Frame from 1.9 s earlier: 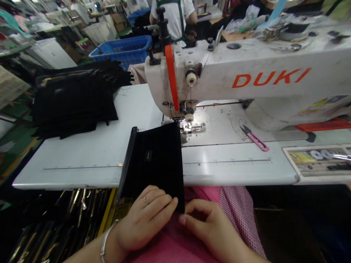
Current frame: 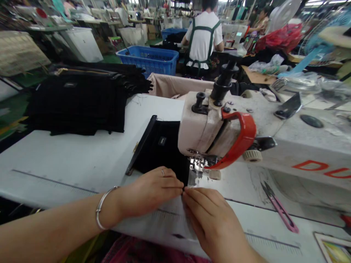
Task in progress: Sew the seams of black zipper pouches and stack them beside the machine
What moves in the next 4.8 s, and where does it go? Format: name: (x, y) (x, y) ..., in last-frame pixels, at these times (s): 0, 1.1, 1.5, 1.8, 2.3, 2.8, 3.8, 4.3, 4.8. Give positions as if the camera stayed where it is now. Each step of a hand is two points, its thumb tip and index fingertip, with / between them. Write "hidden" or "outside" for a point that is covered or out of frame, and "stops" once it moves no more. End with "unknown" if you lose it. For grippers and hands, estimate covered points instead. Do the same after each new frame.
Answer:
black zipper pouch: (161, 152) (168, 129) (142, 184) (149, 212) (145, 201) (145, 193) (153, 159) (153, 155) (159, 140)
left hand: (175, 194)/(184, 195) (181, 154)/(186, 153) (170, 179)/(179, 172) (174, 180)/(188, 172) (175, 191)/(186, 179) (170, 235)/(185, 215) (181, 190)/(188, 180) (184, 183)/(189, 173) (174, 172)/(180, 172)
right hand: (191, 207)/(181, 194) (195, 182)/(186, 174) (193, 183)/(187, 174) (195, 187)/(186, 185) (197, 198)/(186, 193) (203, 235)/(194, 247) (200, 189)/(186, 178) (199, 184)/(188, 175) (199, 176)/(204, 183)

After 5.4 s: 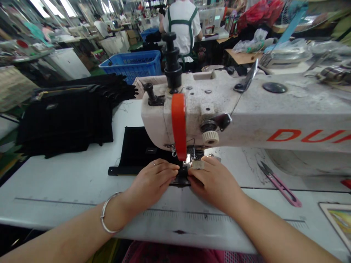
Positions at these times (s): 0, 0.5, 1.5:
black zipper pouch: (148, 152) (147, 152) (148, 145)
left hand: (175, 176)/(180, 172) (178, 171)/(181, 173) (179, 160)/(182, 160)
right hand: (192, 174)/(193, 180) (191, 176)/(184, 174) (192, 168)/(184, 164)

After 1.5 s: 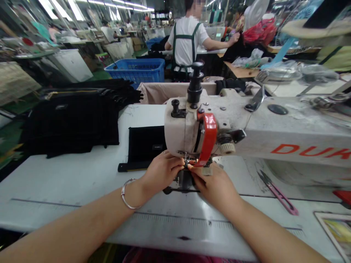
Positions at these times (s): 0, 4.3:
black zipper pouch: (71, 120) (60, 196)
left hand: (183, 165)/(186, 165) (101, 192)/(113, 178)

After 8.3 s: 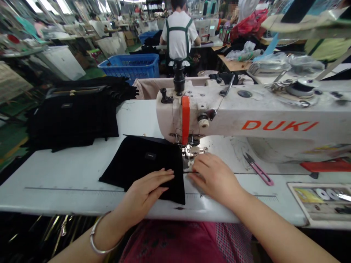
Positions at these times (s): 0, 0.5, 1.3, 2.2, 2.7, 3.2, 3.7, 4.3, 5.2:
black zipper pouch: (145, 168) (146, 168) (147, 167) (147, 168) (147, 169) (147, 168) (147, 168) (148, 169) (146, 161)
left hand: (162, 187)/(174, 176) (159, 183)/(169, 174) (166, 195)/(181, 186) (175, 208)/(186, 202) (172, 198)/(179, 196) (159, 189)/(167, 188) (175, 206)/(185, 203) (176, 207)/(184, 204) (171, 197)/(180, 197)
right hand: (190, 175)/(194, 174) (185, 206)/(186, 206) (185, 207)/(182, 209) (189, 215)/(182, 212) (195, 209)/(192, 213) (190, 209)/(185, 207) (191, 212)/(185, 213) (192, 215)/(185, 214) (188, 203)/(180, 200)

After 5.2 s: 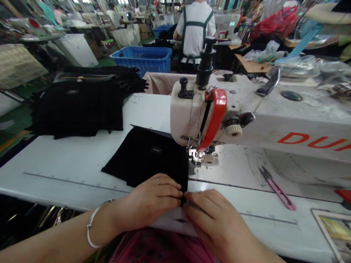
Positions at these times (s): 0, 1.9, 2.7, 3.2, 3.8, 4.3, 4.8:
black zipper pouch: (149, 161) (154, 127) (139, 181) (150, 204) (151, 197) (150, 204) (153, 197)
left hand: (173, 205)/(184, 207) (182, 150)/(184, 152) (174, 161)/(174, 150) (177, 170)/(185, 160) (161, 252)/(183, 232) (140, 240)/(168, 223) outside
right hand: (192, 215)/(183, 210) (192, 174)/(186, 165) (192, 175)/(183, 162) (192, 178)/(181, 170) (202, 211)/(201, 183) (171, 231)/(175, 242) outside

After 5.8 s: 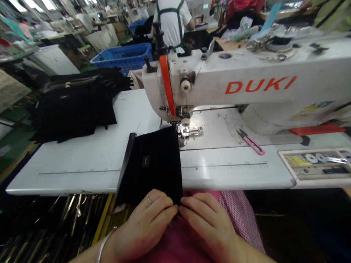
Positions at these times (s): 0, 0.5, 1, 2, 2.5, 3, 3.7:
black zipper pouch: (152, 168) (149, 165) (151, 145) (151, 117) (150, 111) (140, 149) (145, 169)
left hand: (168, 213)/(178, 213) (172, 182)/(184, 167) (169, 181)/(177, 178) (170, 138)/(177, 140) (173, 132)/(176, 131) (165, 145)/(171, 140) (167, 152)/(177, 142)
right hand: (190, 218)/(180, 211) (181, 199)/(177, 201) (181, 177)/(176, 177) (182, 150)/(175, 142) (182, 147)/(176, 140) (183, 147)/(175, 138) (179, 150)/(174, 150)

